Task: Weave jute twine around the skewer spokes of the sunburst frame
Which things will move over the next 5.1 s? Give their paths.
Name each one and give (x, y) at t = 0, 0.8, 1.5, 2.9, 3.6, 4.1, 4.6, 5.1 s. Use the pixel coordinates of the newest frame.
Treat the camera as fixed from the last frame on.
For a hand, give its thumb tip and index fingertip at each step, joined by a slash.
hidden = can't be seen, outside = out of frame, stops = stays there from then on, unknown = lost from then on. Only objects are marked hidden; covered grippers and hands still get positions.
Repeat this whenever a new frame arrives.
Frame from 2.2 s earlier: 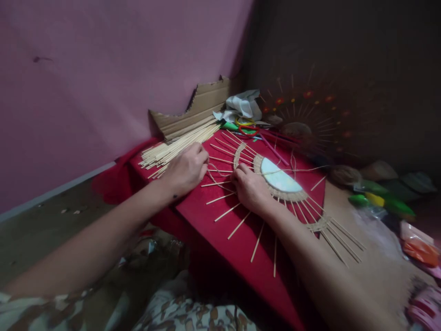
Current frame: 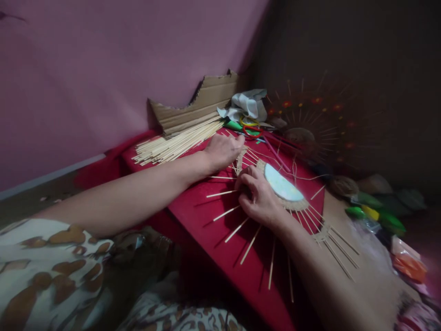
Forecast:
skewer sunburst frame with white half-circle center: (280, 199) (280, 201) (283, 206) (297, 206) (295, 206) (260, 187) stops
jute twine: (243, 147) (241, 146) (243, 157) (233, 151) (241, 164) (233, 158) (228, 157) (225, 159)
small clear plastic wrapper: (369, 225) (369, 225) (369, 225) (369, 225) (369, 225) (369, 225) (373, 193) (418, 207)
left hand: (234, 146)/(238, 143) (227, 143)/(231, 140) (229, 156)/(234, 153) (233, 148)/(224, 144) (234, 174)/(222, 170) (225, 161)/(218, 162) (222, 160)/(216, 163) (220, 161)/(215, 161)
right hand: (246, 197)/(238, 194) (255, 219)/(240, 216) (285, 221)/(279, 207) (270, 224)/(278, 193) (269, 230)/(274, 202) (330, 210)/(320, 200) (348, 204)/(351, 199) (414, 217)/(411, 198)

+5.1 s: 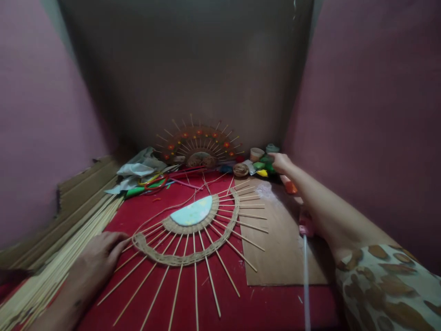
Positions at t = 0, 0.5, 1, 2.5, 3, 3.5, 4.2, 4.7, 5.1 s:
jute twine: (136, 233) (140, 233) (144, 234) (156, 269) (140, 296) (130, 320) (124, 318) (129, 284) (148, 234)
left hand: (128, 241)/(128, 242) (130, 241)/(130, 244) (134, 245)/(138, 246) (147, 275)/(153, 274) (122, 307)/(124, 313) outside (91, 330)/outside (107, 291)/(98, 304) (133, 240)/(129, 248)
right hand: (274, 162)/(269, 153) (218, 207)/(210, 208) (183, 247)/(179, 252) (163, 259)/(162, 265) (159, 259)/(160, 267) (163, 257)/(161, 266) (163, 258)/(162, 264) (163, 258)/(161, 266) (164, 253)/(154, 257)

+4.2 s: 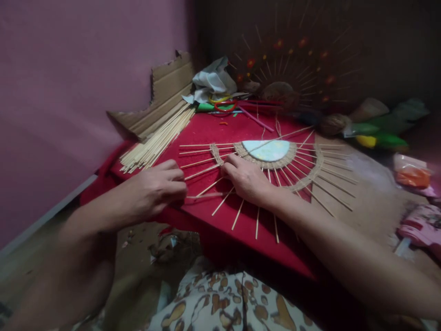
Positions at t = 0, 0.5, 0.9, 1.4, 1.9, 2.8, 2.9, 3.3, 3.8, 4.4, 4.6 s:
jute twine: (200, 197) (202, 177) (215, 147) (206, 152) (199, 160) (188, 171) (190, 167) (205, 143) (204, 134) (200, 129) (198, 132)
left hand: (181, 192)/(180, 204) (188, 173)/(182, 179) (203, 147)/(199, 151) (198, 144)/(197, 148) (192, 155)/(192, 156) (177, 167)/(178, 171) (179, 162)/(179, 166) (202, 138)/(200, 139) (198, 120)/(201, 122) (193, 116)/(193, 112) (189, 119)/(191, 114)
right hand: (228, 172)/(224, 177) (228, 173)/(224, 178) (231, 169)/(223, 168) (228, 170)/(221, 169) (213, 161)/(210, 164) (214, 158)/(208, 161) (214, 159)/(208, 161) (210, 160)/(207, 159) (216, 162)/(203, 159) (215, 162)/(204, 153) (214, 162)/(204, 154)

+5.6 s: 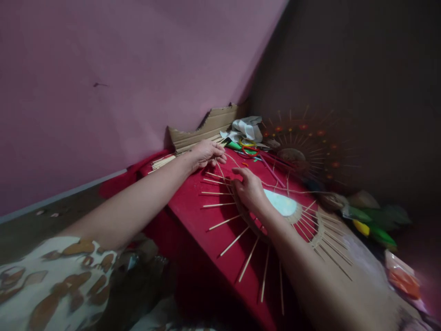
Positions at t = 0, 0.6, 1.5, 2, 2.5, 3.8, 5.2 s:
jute twine: (222, 168) (224, 162) (220, 170) (233, 156) (235, 161) (233, 184) (227, 184)
left hand: (226, 155)/(224, 151) (223, 159)/(223, 157) (212, 170)/(220, 168) (226, 158)/(233, 155) (228, 155)/(235, 151) (228, 183)/(231, 185) (221, 187)/(224, 188)
right hand: (234, 180)/(229, 173) (224, 182)/(221, 181) (220, 181)/(223, 181) (226, 180)/(221, 179) (239, 178)/(233, 179) (236, 188)/(232, 189) (237, 185)/(232, 187)

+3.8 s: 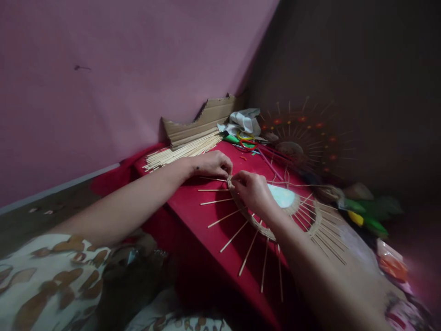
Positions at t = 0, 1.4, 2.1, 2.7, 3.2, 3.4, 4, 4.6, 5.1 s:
jute twine: (231, 177) (225, 177) (218, 176) (215, 173) (216, 174) (219, 174) (239, 189) (250, 202) (255, 215)
left hand: (226, 177)/(229, 179) (219, 181)/(222, 182) (208, 178)/(211, 182) (201, 177)/(204, 181) (203, 178)/(200, 182) (209, 182)/(203, 186) (226, 180)/(227, 181) (223, 176)/(224, 175) (227, 177)/(230, 174)
right hand: (234, 182)/(230, 183) (236, 179)/(230, 180) (225, 176)/(221, 177) (229, 176)/(224, 176) (231, 172)/(225, 173) (229, 172)/(226, 175) (256, 203)/(253, 199) (273, 211)/(267, 212) (268, 227)/(269, 234)

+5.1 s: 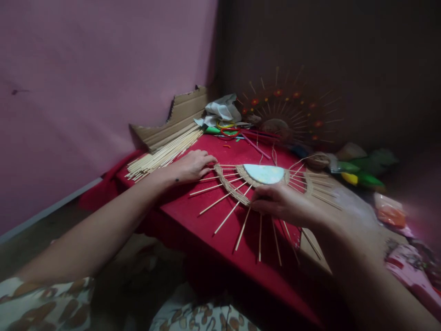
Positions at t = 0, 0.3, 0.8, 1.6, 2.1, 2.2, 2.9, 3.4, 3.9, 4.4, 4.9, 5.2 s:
jute twine: (243, 197) (242, 198) (239, 199) (212, 197) (201, 195) (200, 195) (235, 196) (240, 202) (242, 204) (242, 205) (243, 206) (236, 214)
left hand: (211, 168)/(215, 164) (213, 168)/(217, 165) (219, 179)/(222, 179) (215, 182)/(222, 183) (215, 181)/(222, 185) (214, 181)/(222, 185) (215, 182)/(222, 186) (215, 181)/(222, 175) (217, 178)/(218, 167) (221, 183)/(221, 176) (227, 204)/(233, 198) (229, 206)/(234, 200)
right hand: (253, 205)/(256, 211) (251, 211)/(252, 218) (252, 211)/(245, 215) (220, 216)/(216, 221) (196, 215)/(193, 216) (192, 215)/(190, 215) (242, 200)/(238, 202) (252, 215)/(245, 214) (253, 216)/(247, 215) (254, 217)/(248, 216) (253, 218)/(247, 217) (248, 225)/(239, 225)

